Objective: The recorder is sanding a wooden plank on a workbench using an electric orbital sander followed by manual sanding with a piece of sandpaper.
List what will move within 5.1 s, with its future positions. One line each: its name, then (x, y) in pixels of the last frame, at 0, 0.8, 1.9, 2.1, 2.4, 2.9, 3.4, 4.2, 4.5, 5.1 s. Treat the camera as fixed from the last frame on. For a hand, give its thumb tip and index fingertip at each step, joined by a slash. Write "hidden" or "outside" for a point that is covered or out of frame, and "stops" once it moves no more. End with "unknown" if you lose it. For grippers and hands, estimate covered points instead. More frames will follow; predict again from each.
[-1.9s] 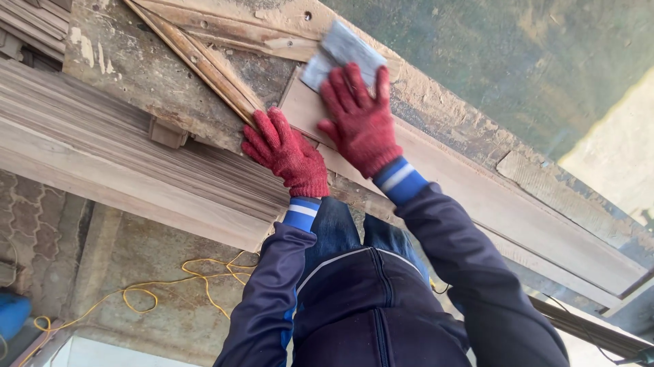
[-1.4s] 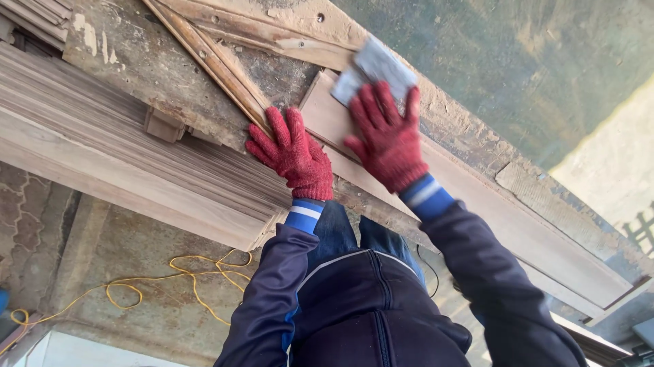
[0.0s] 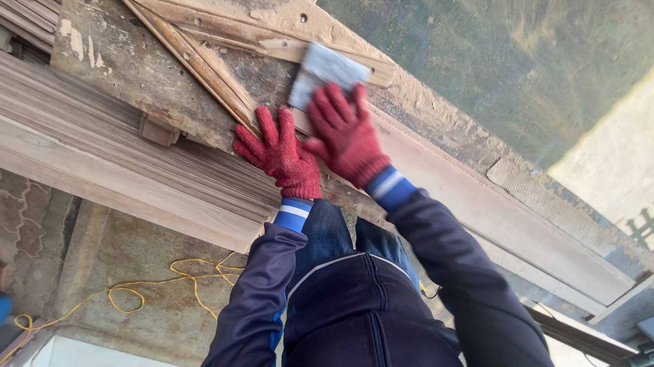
folded gray sandpaper: (328, 77) (340, 82) (541, 233) (521, 204) (435, 129) (435, 123) (429, 118) (431, 121) (419, 118) (475, 169)
left hand: (295, 131)/(285, 110) (292, 132)/(287, 111) (361, 140)/(329, 120) (385, 141)/(361, 124) (381, 138)/(360, 123) (386, 139)/(363, 122) (380, 140)/(361, 128) (382, 140)/(360, 125) (381, 140)/(359, 124) (386, 143)/(371, 127)
right hand: (300, 152)/(309, 106) (322, 146)/(323, 110) (506, 259)/(522, 239) (488, 240)/(502, 215) (410, 184)/(421, 147) (413, 178)/(420, 141) (410, 170)/(415, 141) (427, 172)/(420, 145) (415, 166)/(407, 142) (462, 208)/(467, 186)

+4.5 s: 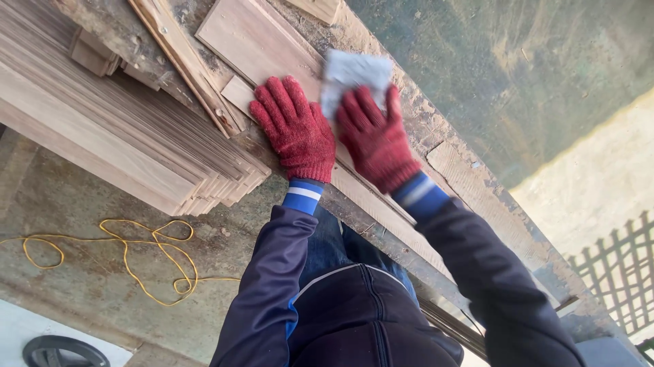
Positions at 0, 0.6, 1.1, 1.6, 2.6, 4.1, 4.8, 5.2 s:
folded gray sandpaper: (355, 84) (412, 156) (421, 168) (430, 190) (500, 247) (514, 269) (506, 269) (524, 286)
left hand: (315, 105)/(288, 79) (314, 105)/(296, 80) (319, 106)/(299, 82) (315, 110)/(293, 85) (447, 176)/(468, 152) (442, 177)/(454, 148) (447, 177)/(463, 154) (450, 174)/(464, 151)
right hand: (345, 138)/(339, 110) (394, 198)/(400, 173) (396, 209)/(408, 184) (399, 217)/(416, 200) (460, 244)/(485, 238) (485, 259)/(504, 260) (471, 271)/(503, 268) (493, 277)/(520, 277)

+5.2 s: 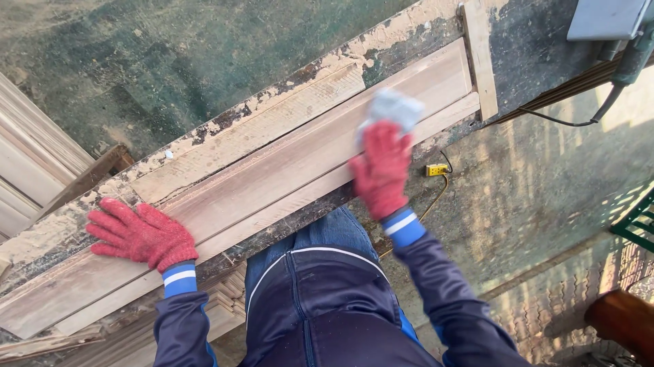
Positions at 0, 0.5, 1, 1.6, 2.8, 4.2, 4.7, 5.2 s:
folded gray sandpaper: (391, 116) (346, 144) (385, 116) (330, 144) (480, 52) hidden (272, 180) (229, 227)
wide pale wooden plank: (261, 175) (261, 175) (261, 175) (261, 175) (261, 175) (268, 150) (221, 175) (205, 201)
left hand: (143, 204)/(104, 199) (143, 202)/(104, 196) (141, 201)/(103, 193) (147, 199)/(110, 191) (143, 202)/(105, 193) (16, 337)/(6, 341) outside outside
right hand: (352, 155)/(367, 122) (315, 190)/(325, 158) (350, 155)/(362, 123) (309, 193)/(316, 158) (434, 75)/(461, 53) (380, 143)/(391, 149) (283, 197)/(275, 184) (210, 262)/(216, 216)

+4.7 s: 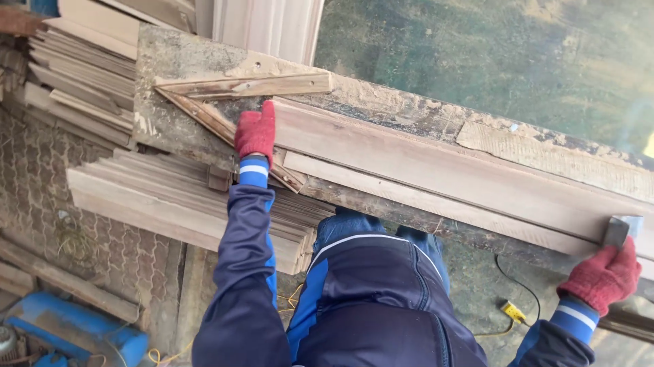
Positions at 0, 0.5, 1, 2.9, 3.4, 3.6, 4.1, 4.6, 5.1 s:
folded gray sandpaper: (623, 230) (592, 238) (567, 234) (614, 208) (653, 204) outside outside (637, 214) (610, 210)
wide pale wooden plank: (465, 175) (472, 190) (445, 195) hidden hidden hidden (480, 181) (465, 184) (490, 193)
left hand: (269, 103)/(262, 120) (246, 146)/(251, 118) (245, 150)/(242, 118) unknown
right hand: (615, 249)/(625, 235) (518, 245)/(574, 219) (553, 253)/(563, 234) (571, 221)/(608, 195) (607, 217)/(636, 192) (646, 222)/outside outside (569, 214)/(607, 194) (571, 216)/(598, 199)

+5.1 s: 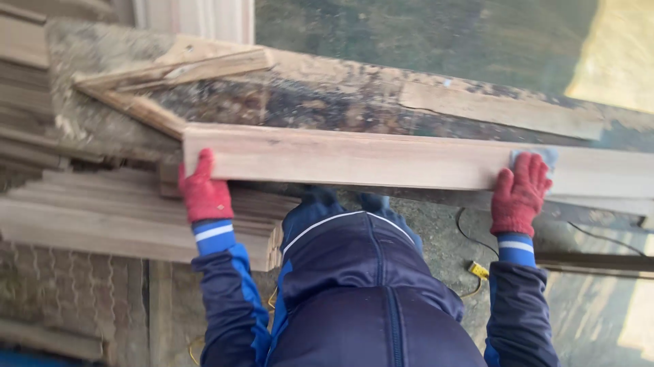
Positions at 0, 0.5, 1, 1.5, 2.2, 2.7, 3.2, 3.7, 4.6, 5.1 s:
folded gray sandpaper: (533, 163) (480, 145) (351, 112) (250, 100) (306, 113) (293, 129) (271, 120) (249, 119) (236, 117) (266, 121)
wide pale wooden plank: (434, 163) (419, 155) (402, 145) (358, 142) (344, 145) (344, 144) (355, 150) (345, 145) (353, 150) (346, 137)
left hand: (205, 156)/(199, 151) (227, 134)/(225, 147) (226, 137)/(220, 150) (227, 137)/(221, 150) (224, 135)/(220, 150) (186, 154)/(175, 157) (236, 136)/(223, 153) (232, 136)/(223, 155) (235, 141)/(230, 150) (226, 145)/(218, 152)
right hand: (504, 174)/(523, 155) (444, 169)/(458, 136) (332, 162)/(336, 124) (247, 162)/(246, 119) (329, 121)/(303, 97) (292, 140)/(294, 134) (276, 138)/(256, 125) (261, 131)/(241, 125) (243, 126)/(226, 119) (270, 131)/(257, 122)

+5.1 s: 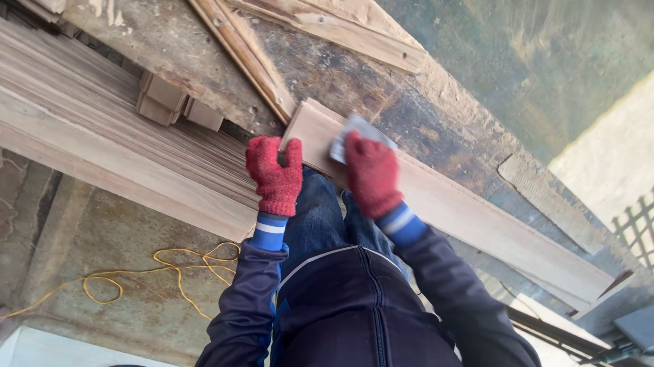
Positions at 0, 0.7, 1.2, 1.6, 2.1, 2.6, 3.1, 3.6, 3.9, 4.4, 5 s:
folded gray sandpaper: (358, 140) (443, 190) (523, 232) (378, 181) (364, 185) (498, 225) (482, 213) (443, 194) (497, 225) (454, 196) (389, 165)
wide pale wooden plank: (450, 209) (477, 223) (472, 215) (471, 213) (465, 219) (467, 216) (468, 215) (467, 215) (470, 222) (474, 226) (466, 229)
left hand: (298, 143)/(284, 146) (301, 138)/(288, 140) (291, 139)/(281, 143) (292, 137)/(281, 140) (297, 134)/(284, 138) (285, 134)/(278, 142) (282, 132)/(273, 139) (286, 130)/(276, 135) (297, 141)/(283, 140) (287, 151)/(281, 144) (316, 148)/(298, 148)
right hand: (355, 150)/(349, 136) (434, 189)/(434, 188) (502, 232)/(516, 224) (379, 194)/(373, 179) (359, 186)/(353, 179) (471, 232)/(483, 214) (455, 226)/(472, 204) (432, 214)/(441, 189) (489, 232)/(495, 227) (455, 202)/(466, 190) (392, 165)/(390, 163)

